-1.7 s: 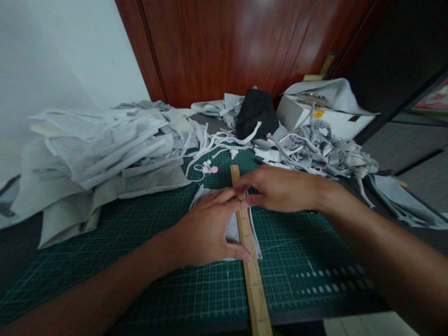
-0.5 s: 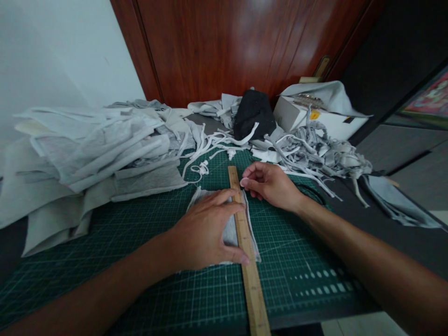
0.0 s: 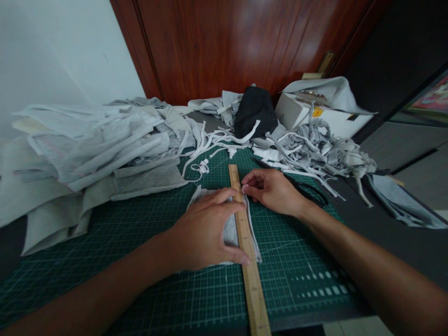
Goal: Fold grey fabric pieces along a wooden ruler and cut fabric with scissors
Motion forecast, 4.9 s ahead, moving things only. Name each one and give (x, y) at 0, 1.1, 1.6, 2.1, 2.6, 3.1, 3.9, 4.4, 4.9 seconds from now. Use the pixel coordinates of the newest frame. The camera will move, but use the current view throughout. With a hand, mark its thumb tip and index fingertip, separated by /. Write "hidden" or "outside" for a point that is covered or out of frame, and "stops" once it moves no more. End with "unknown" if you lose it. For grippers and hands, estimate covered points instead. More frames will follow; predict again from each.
pink tailor's chalk: (245, 188) (243, 188) (244, 188) (243, 191) (244, 192) (245, 195) (248, 200) (247, 204) (248, 207)
right hand: (243, 190)/(242, 188) (244, 188)/(241, 190) (244, 188)/(241, 188) (246, 192)/(241, 192) (246, 195)/(242, 187) (248, 202)/(243, 192) (250, 199)/(248, 186) (251, 211)/(245, 200) (253, 215)/(245, 204)

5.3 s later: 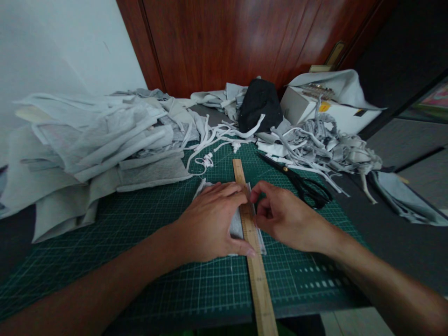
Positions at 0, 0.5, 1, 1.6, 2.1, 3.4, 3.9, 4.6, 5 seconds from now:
wooden ruler: (251, 239) (253, 244) (256, 247) (255, 246) (253, 243) (254, 251) (274, 242) (287, 188) (287, 188)
small grey fabric piece: (228, 219) (228, 219) (228, 219) (228, 219) (228, 219) (225, 216) (225, 216) (231, 219) (241, 233)
pink tailor's chalk: (256, 211) (259, 227) (263, 245) (255, 200) (249, 169) hidden hidden (302, 268) hidden
left hand: (254, 260)/(253, 211) (255, 260)/(253, 209) (254, 258)/(252, 216) (255, 258)/(252, 217) (253, 259)/(251, 209) (235, 254)/(237, 234) (226, 256)/(236, 262) (248, 260)/(256, 256) (207, 249)/(216, 267)
right hand: (260, 220)/(253, 208) (264, 256)/(260, 240) (266, 243)/(264, 225) (264, 241)/(256, 227) (250, 168)/(246, 161) (230, 202)/(256, 206) (249, 190)/(266, 201) (276, 186)/(283, 185) (294, 268)/(289, 263)

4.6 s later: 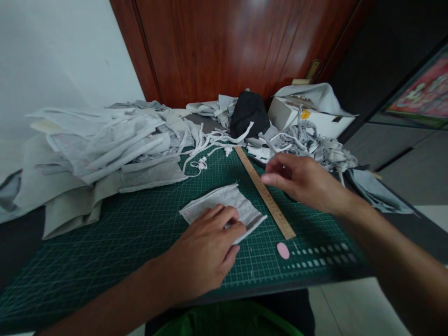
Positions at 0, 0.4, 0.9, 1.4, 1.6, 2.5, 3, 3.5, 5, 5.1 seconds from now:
wooden ruler: (261, 188) (261, 188) (261, 188) (265, 184) (265, 187) (228, 195) (219, 211) (208, 216) (208, 194) (209, 188)
small grey fabric piece: (223, 214) (232, 225) (229, 220) (224, 216) (219, 221) (217, 223) (216, 225) (222, 226) stops
left hand: (238, 246)/(245, 244) (202, 239)/(210, 253) (235, 211)/(241, 202) (238, 214)/(244, 196) (233, 224)/(240, 209) unknown
right hand: (260, 183)/(267, 182) (279, 254)/(274, 249) (279, 249)/(276, 241) (259, 179)/(263, 179) (260, 190)/(273, 192) (228, 193)/(234, 211) (220, 220)/(225, 226) (245, 253)/(233, 196) (251, 252)/(240, 186) (251, 253)/(240, 185)

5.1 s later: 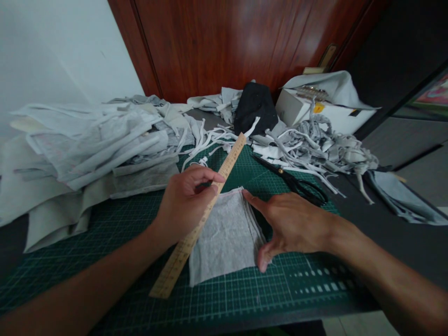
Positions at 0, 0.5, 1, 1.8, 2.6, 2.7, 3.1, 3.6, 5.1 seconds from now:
wooden ruler: (204, 206) (228, 234) (236, 232) (241, 239) (243, 239) (242, 238) (246, 239) (241, 241) (241, 240)
left hand: (222, 186)/(227, 182) (237, 197)/(244, 191) (242, 225)/(247, 209) (245, 279)/(253, 227) (238, 248)/(252, 247) (237, 247)/(250, 251) (241, 257)/(256, 238) (258, 272)/(255, 228) (241, 284)/(249, 226)
right hand: (256, 272)/(244, 189) (244, 282)/(246, 193) (251, 276)/(246, 194) (258, 261)/(246, 198) (254, 262)/(245, 214) (254, 261)/(246, 216) (254, 261)/(248, 220) (256, 261)/(246, 214) (252, 245)/(250, 239)

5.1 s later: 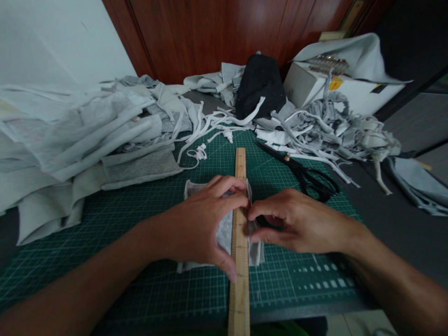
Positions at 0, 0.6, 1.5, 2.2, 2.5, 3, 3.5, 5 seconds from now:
left hand: (240, 280)/(250, 220) (240, 272)/(249, 214) (241, 265)/(246, 210) (246, 270)/(249, 207) (246, 265)/(250, 209) (243, 291)/(251, 217) (242, 298)/(251, 224) (244, 273)/(253, 216)
right hand: (252, 240)/(250, 232) (255, 248)/(247, 219) (254, 243)/(245, 192) (254, 245)/(249, 192) (256, 244)/(249, 192) (258, 255)/(249, 193) (257, 259)/(251, 194) (254, 263)/(247, 194)

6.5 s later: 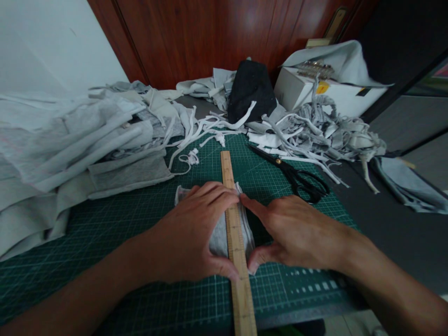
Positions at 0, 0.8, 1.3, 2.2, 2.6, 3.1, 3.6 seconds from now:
pink tailor's chalk: hidden hidden hidden hidden (250, 177) (242, 168) (239, 180)
left hand: (244, 276)/(245, 209) (245, 276)/(244, 212) (243, 274)/(240, 215) (241, 276)/(237, 219) (244, 277)/(240, 220) (245, 277)/(244, 218) (244, 276)/(245, 216)
right hand: (247, 271)/(240, 196) (246, 272)/(240, 199) (247, 270)/(241, 201) (255, 202)/(249, 199) (241, 172)/(251, 170) (232, 168)/(239, 160) (225, 173)/(237, 171)

